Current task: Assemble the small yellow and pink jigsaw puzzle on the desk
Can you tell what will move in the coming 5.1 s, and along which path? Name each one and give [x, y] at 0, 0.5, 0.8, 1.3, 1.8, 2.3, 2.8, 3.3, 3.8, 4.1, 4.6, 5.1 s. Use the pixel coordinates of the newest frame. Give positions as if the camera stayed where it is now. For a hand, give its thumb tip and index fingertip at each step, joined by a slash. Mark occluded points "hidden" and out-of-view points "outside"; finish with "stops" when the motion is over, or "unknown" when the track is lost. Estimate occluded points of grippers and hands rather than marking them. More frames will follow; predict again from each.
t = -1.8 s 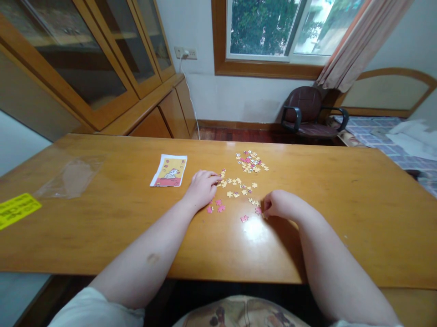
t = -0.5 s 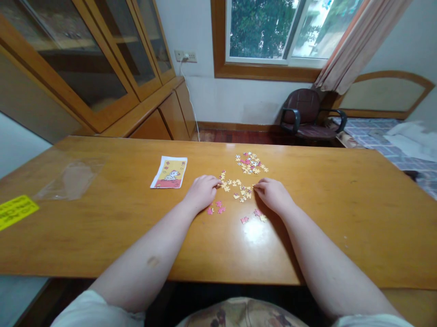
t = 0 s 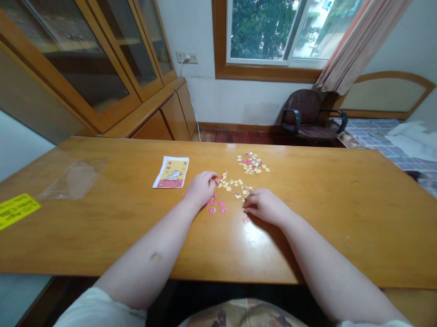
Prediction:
bunch of yellow puzzle pieces: [235, 186] [231, 183] [233, 184] [229, 183] [230, 184] [225, 178] [225, 180] [225, 178] [223, 173] [221, 173] [216, 172] [214, 173]
left hand: [211, 181]/[218, 178] [211, 185]/[219, 184] [217, 189]/[226, 186] [207, 187]/[214, 183] [213, 190]/[216, 193] [237, 201]/[237, 183] [207, 199]/[216, 188] [229, 204]/[230, 183] [237, 178]/[238, 165] [225, 171]/[225, 159] [216, 185]/[220, 171] [218, 223]/[226, 196]
right hand: [247, 208]/[245, 210] [239, 209]/[237, 193] [243, 200]/[244, 183] [242, 195]/[241, 182] [245, 190]/[244, 182] [256, 179]/[252, 172] [251, 184]/[247, 178] stops

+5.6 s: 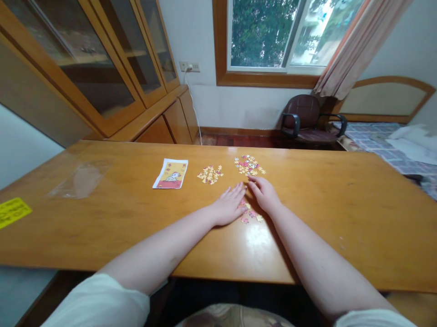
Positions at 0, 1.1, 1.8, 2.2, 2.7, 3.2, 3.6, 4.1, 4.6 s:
pink corner puzzle piece: hidden [225, 195] [223, 197] [223, 197] [222, 211] [225, 212] [226, 212] [228, 217] [229, 217]
left hand: [249, 206]/[246, 187] [224, 194]/[230, 190] [217, 189]/[218, 184] [217, 208]/[226, 198] [218, 229]/[226, 215] [218, 227]/[223, 212] [219, 230]/[225, 216] [221, 236]/[229, 220] [221, 236]/[229, 219]
right hand: [250, 182]/[246, 177] [248, 187]/[245, 183] [249, 187]/[245, 184] [247, 190]/[243, 186] [238, 210]/[233, 211] [235, 211]/[234, 211] [236, 211]/[234, 210] [233, 210]/[236, 208] [236, 208]/[234, 209]

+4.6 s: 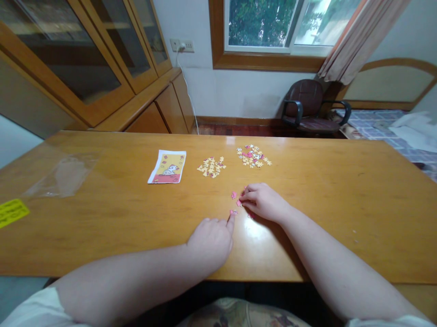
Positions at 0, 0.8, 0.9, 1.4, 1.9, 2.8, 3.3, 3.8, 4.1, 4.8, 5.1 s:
pink puzzle piece: [240, 203] [239, 204] [238, 204] [233, 206] [232, 207] stops
left hand: [226, 234]/[233, 215] [226, 234]/[233, 215] [226, 234]/[233, 216] [227, 234]/[234, 215] [227, 235]/[233, 216] [227, 235]/[233, 214] [227, 234]/[233, 215] [229, 224]/[232, 216] stops
right hand: [241, 203]/[238, 204] [240, 206]/[240, 205] [241, 206]/[239, 205] [236, 208]/[235, 207] [235, 208]/[233, 207] [238, 210]/[231, 212] [239, 211]/[232, 214] [242, 204]/[234, 204] [254, 197]/[249, 198] [252, 217]/[246, 215] [243, 208]/[240, 206]

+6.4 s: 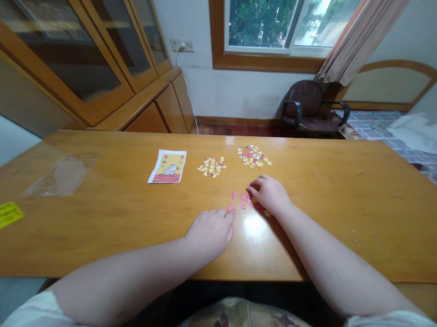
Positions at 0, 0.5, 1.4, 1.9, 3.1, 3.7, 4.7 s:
pink puzzle piece: [248, 189] [247, 186] [232, 205] [229, 205] [230, 205] [231, 205] hidden
left hand: [229, 224]/[233, 214] [228, 224]/[231, 215] [228, 225]/[232, 215] [228, 226]/[231, 215] [229, 226]/[232, 215] [228, 221]/[232, 217] [234, 212]/[243, 200]
right hand: [248, 187]/[250, 188] [248, 186]/[249, 189] [235, 206]/[236, 205] [232, 206]/[233, 204] [236, 211]/[229, 208] [248, 197]/[245, 196] [263, 206]/[265, 205]

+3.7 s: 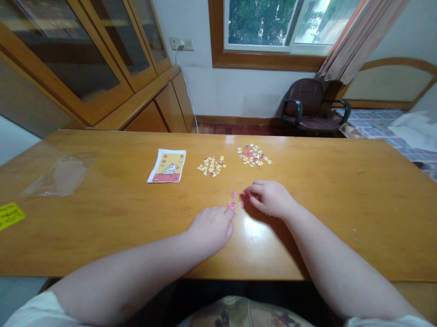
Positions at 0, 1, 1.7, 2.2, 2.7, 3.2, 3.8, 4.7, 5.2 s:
bunch of pink puzzle pieces: [246, 198] [249, 197] [246, 196] [246, 196] [246, 196] [246, 196] [246, 196] [243, 196] [253, 189]
yellow puzzle piece: [268, 212] [268, 212] [266, 211] [262, 189] [261, 190] [261, 190] [261, 190] hidden hidden
pink edge puzzle piece: hidden hidden [233, 192] [233, 192] [233, 192] [233, 192] [233, 192] [234, 192] [243, 199]
left hand: [228, 220]/[232, 216] [234, 211]/[243, 199] [224, 199]/[232, 195] [221, 197]/[228, 194] [219, 196]/[227, 193] [220, 197]/[227, 196] [220, 196]/[227, 195] [230, 203]/[239, 196] [238, 212]/[248, 204]
right hand: [249, 196]/[245, 196] [264, 205]/[266, 204] [266, 211]/[268, 206] [264, 189]/[265, 190] [265, 206]/[264, 205] [261, 210]/[263, 208] [269, 199]/[264, 199] [246, 202]/[240, 196] [258, 195]/[255, 196]

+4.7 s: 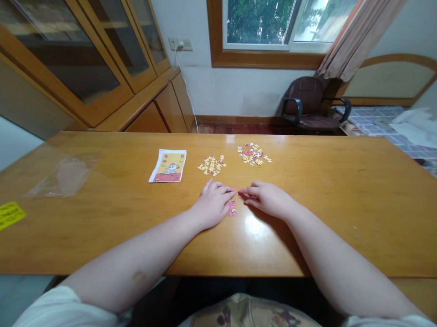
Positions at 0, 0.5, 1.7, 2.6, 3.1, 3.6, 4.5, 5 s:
bunch of pink puzzle pieces: [244, 194] [253, 187] stops
pink edge puzzle piece: [235, 191] [244, 197] [251, 206] stops
left hand: [230, 202]/[239, 195] [239, 211]/[248, 203] [267, 259]/[269, 241] [276, 253]/[263, 219] [277, 251]/[263, 218] [277, 253]/[264, 220] stops
right hand: [246, 201]/[241, 195] [259, 194]/[256, 195] [261, 204]/[256, 204] [263, 203]/[262, 202] [260, 204]/[262, 202] [256, 200]/[259, 201] [254, 202]/[256, 205] [253, 201]/[254, 204]

